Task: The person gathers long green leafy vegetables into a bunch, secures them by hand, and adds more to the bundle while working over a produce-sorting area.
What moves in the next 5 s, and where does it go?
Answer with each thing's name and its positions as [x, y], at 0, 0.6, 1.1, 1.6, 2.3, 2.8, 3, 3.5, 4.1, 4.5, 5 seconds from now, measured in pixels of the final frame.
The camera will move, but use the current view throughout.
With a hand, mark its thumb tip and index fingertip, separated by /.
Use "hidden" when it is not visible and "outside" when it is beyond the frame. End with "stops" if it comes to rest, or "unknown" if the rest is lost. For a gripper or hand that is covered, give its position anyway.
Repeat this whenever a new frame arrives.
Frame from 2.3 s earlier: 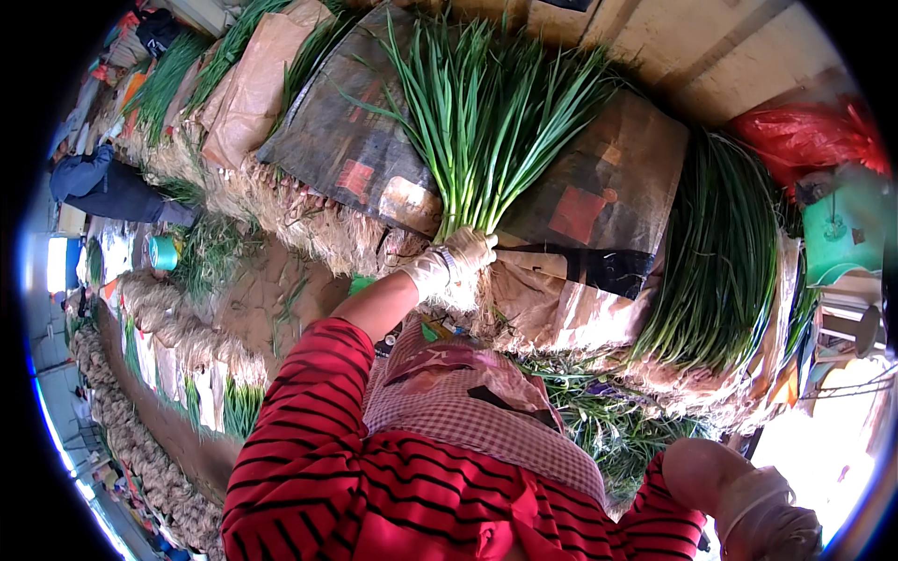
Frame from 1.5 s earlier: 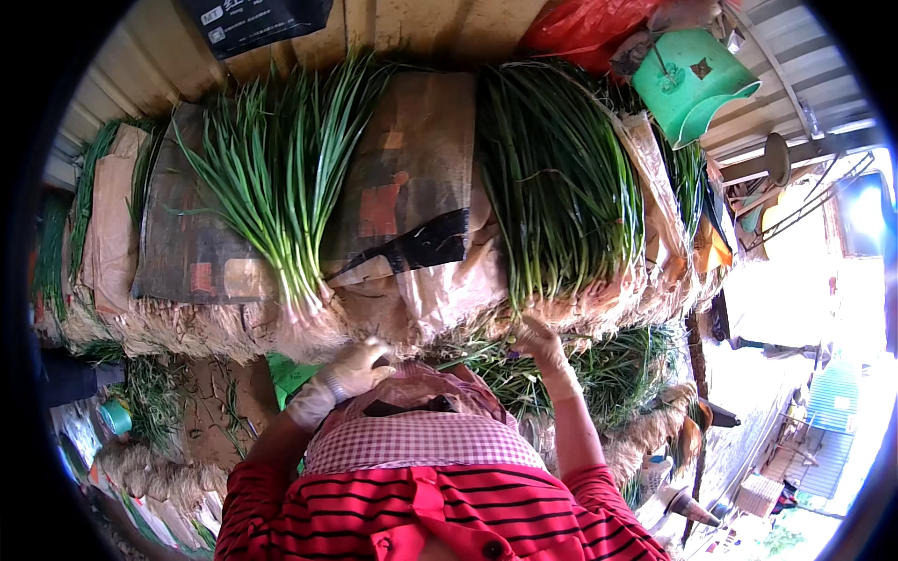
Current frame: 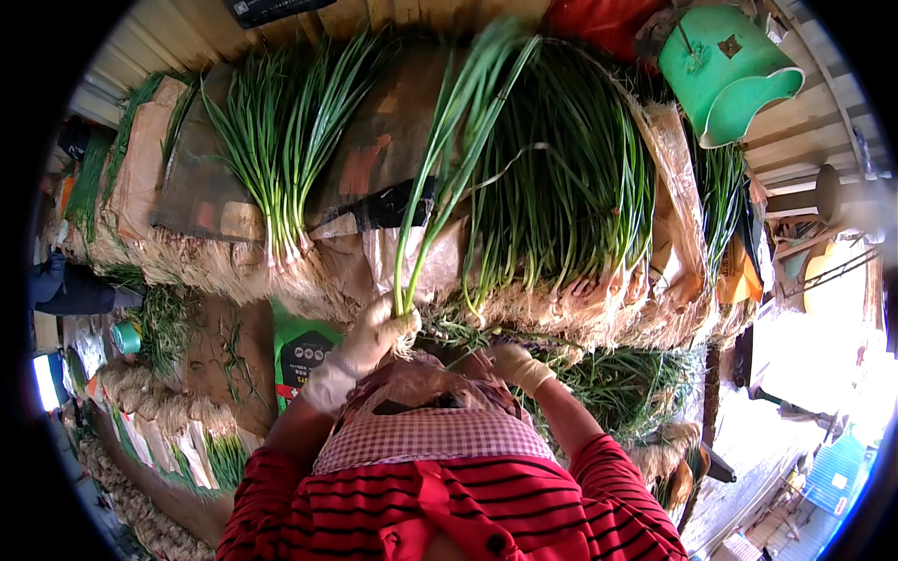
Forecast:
bunch of green garlic stalks: [442, 189] [443, 222] [419, 212] [369, 166] [367, 202] [374, 195] [375, 192] [363, 197] [353, 194] [398, 207] [404, 209]
few thin green stalks: hidden hidden [471, 226] [563, 350] hidden hidden hidden hidden hidden hidden hidden
handful of thin green stalks: hidden hidden hidden hidden [513, 200] [480, 206] [528, 229] [500, 201] [483, 388] hidden hidden
left hand: [416, 316]/[422, 300] [445, 322]/[447, 327] [405, 290]/[409, 308] [371, 285]/[384, 290] [376, 294]/[383, 305] [388, 284]/[405, 291] [386, 282]/[397, 293] [369, 295]/[379, 304] [352, 282]/[365, 293] [414, 300]/[425, 319] [431, 310]/[443, 315]
right hand: [485, 355]/[487, 337] [464, 273]/[456, 265] [440, 267]/[458, 246] [607, 411]/[610, 405] [490, 260]/[507, 249] [468, 283]/[484, 254] [517, 274]/[535, 264] [480, 264]/[504, 251] [551, 450]/[548, 447] [600, 311]/[622, 293] [524, 275]/[524, 270]

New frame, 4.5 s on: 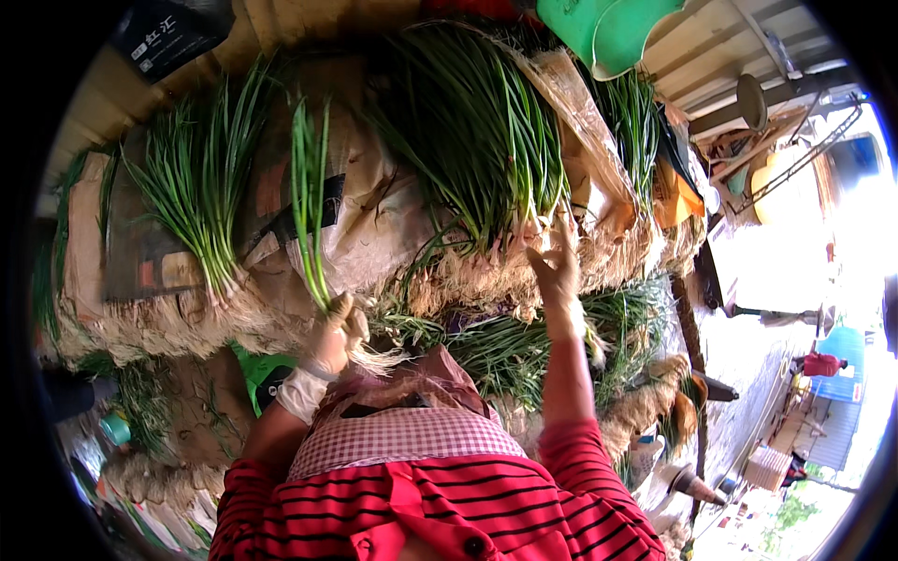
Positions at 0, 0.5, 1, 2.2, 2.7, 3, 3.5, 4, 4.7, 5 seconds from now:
bunch of green garlic stalks: [309, 210] [317, 213] [327, 203] [305, 210] [323, 211] [319, 214] [295, 226] [310, 224] [319, 224] [332, 214]
left hand: [344, 294]/[360, 310] [364, 300]/[379, 304] [352, 284]/[362, 288] [346, 293]/[352, 278] [370, 305]/[367, 291] [371, 300]/[367, 287] [346, 305]/[345, 303] [360, 309]/[356, 309] [362, 294]/[369, 300] [381, 302]/[379, 298]
right hand: [535, 261]/[551, 237] [448, 245]/[447, 241] [459, 325]/[448, 311] [405, 233]/[403, 229] [415, 218]/[421, 210] [393, 236]/[386, 234] [427, 279]/[433, 264] [418, 251]/[419, 242] [457, 322]/[449, 301] [355, 229]/[356, 205]

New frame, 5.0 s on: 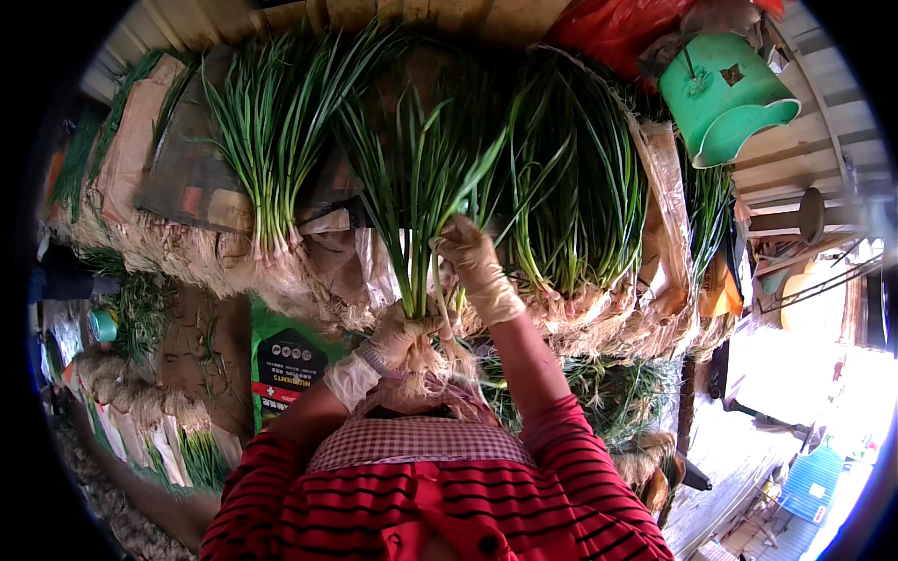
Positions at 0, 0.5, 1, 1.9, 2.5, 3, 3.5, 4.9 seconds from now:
bunch of green garlic stalks: [415, 217] [368, 205] [371, 209] [373, 200] [390, 218] [421, 223] [395, 214] [376, 234]
left hand: [441, 320]/[439, 315] [397, 303]/[393, 301] [398, 293]/[395, 293] [395, 282]/[395, 290] [427, 309]/[422, 310] [447, 326]/[443, 329] [421, 314]/[413, 316] [414, 340]/[407, 336]
right hand: [435, 240]/[440, 215] [678, 380]/[683, 373] [568, 265]/[575, 229] [573, 270]/[573, 267] [552, 341]/[554, 335] [476, 299]/[476, 302] [455, 314]/[454, 309] [463, 321]/[466, 307]

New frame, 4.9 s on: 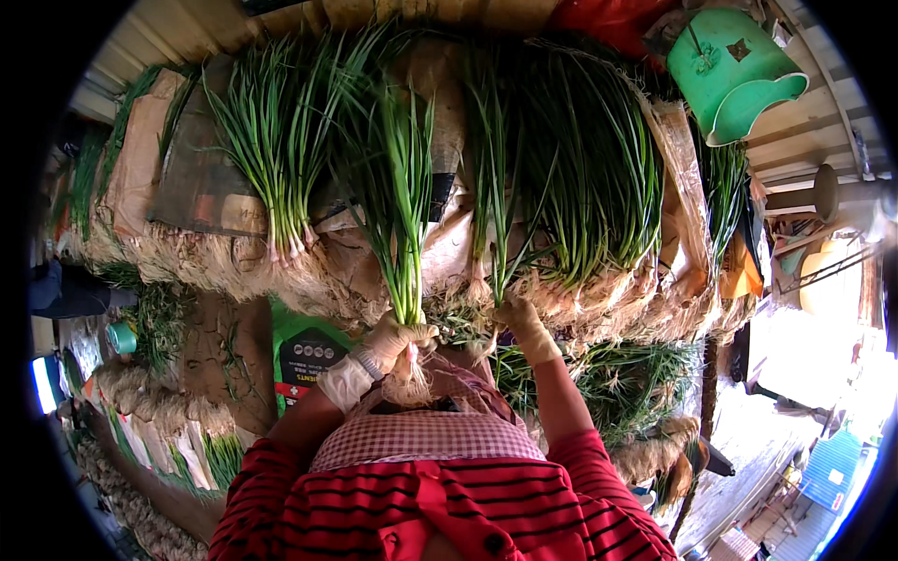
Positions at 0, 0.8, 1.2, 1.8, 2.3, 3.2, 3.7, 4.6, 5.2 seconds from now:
bunch of green garlic stalks: [398, 224] [403, 225] [390, 211] [418, 207] [424, 209] [399, 205] [396, 195] [389, 184] [382, 197]
left hand: [439, 331]/[432, 327] [427, 328]/[435, 330] [416, 317]/[417, 314] [448, 312]/[444, 305] [453, 308]/[450, 308] [410, 311]/[423, 311] [411, 301]/[422, 302] [427, 316]/[425, 301] [405, 285]/[414, 280]
right hand: [487, 311]/[490, 297] [453, 336]/[448, 319] [478, 278]/[476, 271] [451, 262]/[453, 248] [518, 235]/[509, 233] [430, 241]/[424, 244] [517, 352]/[524, 332] [632, 217]/[653, 198] [624, 293]/[642, 269]

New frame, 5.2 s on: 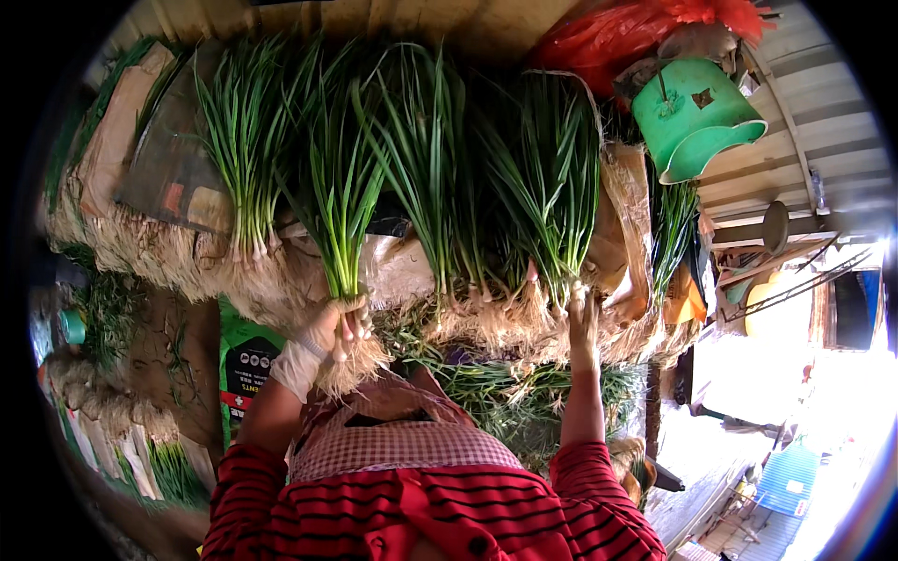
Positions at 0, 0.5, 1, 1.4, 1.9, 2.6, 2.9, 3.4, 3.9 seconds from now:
bunch of green garlic stalks: [341, 210] [345, 220] [360, 222] [344, 225] [353, 228] [344, 227] [334, 221] [342, 226] [351, 226]
left hand: [357, 298]/[366, 294] [373, 314]/[375, 311] [383, 326]/[387, 328] [370, 326]/[381, 331] [374, 324]/[381, 324] [357, 332]/[363, 324] [346, 325]/[346, 326] [361, 333]/[367, 332] [365, 333]/[371, 328]
right hand: [563, 311]/[581, 289] [460, 300]/[465, 283] [403, 338]/[401, 332] [471, 292]/[473, 284] [394, 272]/[387, 267] [447, 331]/[461, 312] [453, 321]/[465, 298] [403, 317]/[401, 310] [379, 295]/[380, 285]

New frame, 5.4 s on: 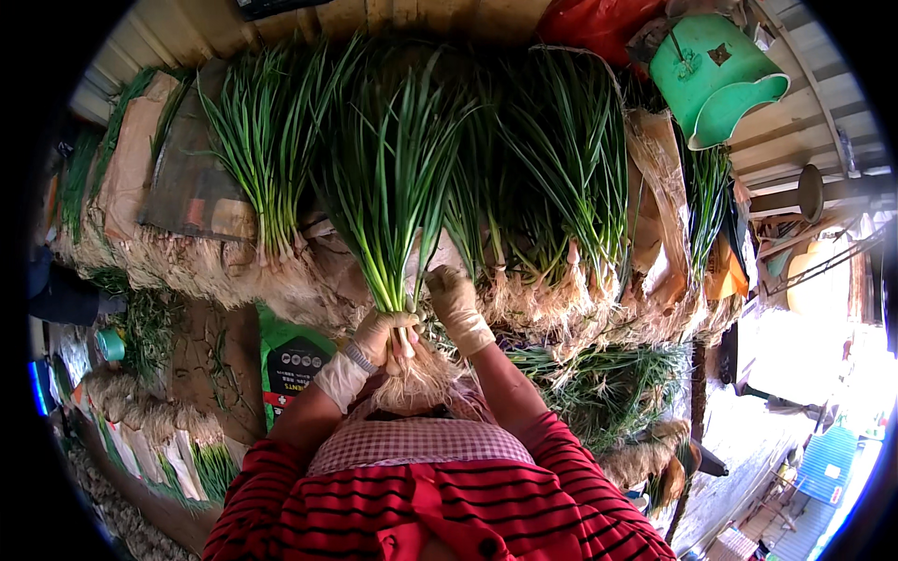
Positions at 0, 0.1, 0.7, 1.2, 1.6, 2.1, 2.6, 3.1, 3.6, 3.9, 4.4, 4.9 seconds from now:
bunch of green garlic stalks: [390, 217] [386, 224] [375, 224] [389, 227] [388, 223] [376, 232] [373, 230] [376, 227] [385, 227] [384, 223] [389, 227] [377, 231]
left hand: [413, 321]/[414, 311] [415, 326]/[415, 314] [399, 335]/[409, 323] [414, 322]/[419, 318] [419, 318]/[421, 313] [398, 327]/[408, 328] [395, 328]/[407, 313] [401, 319]/[413, 317] [403, 320]/[413, 311] [399, 318]/[408, 310] [405, 321]/[414, 313] [382, 323]/[412, 307]
right hand: [432, 274]/[435, 279] [442, 280]/[449, 284] [470, 287]/[483, 264] [447, 346]/[447, 345] [412, 291]/[419, 281] [495, 291]/[497, 291] [494, 294]/[507, 273] [474, 291]/[473, 286] [499, 288]/[490, 301] [486, 331]/[496, 306] [441, 318]/[437, 311] [506, 310]/[502, 310]

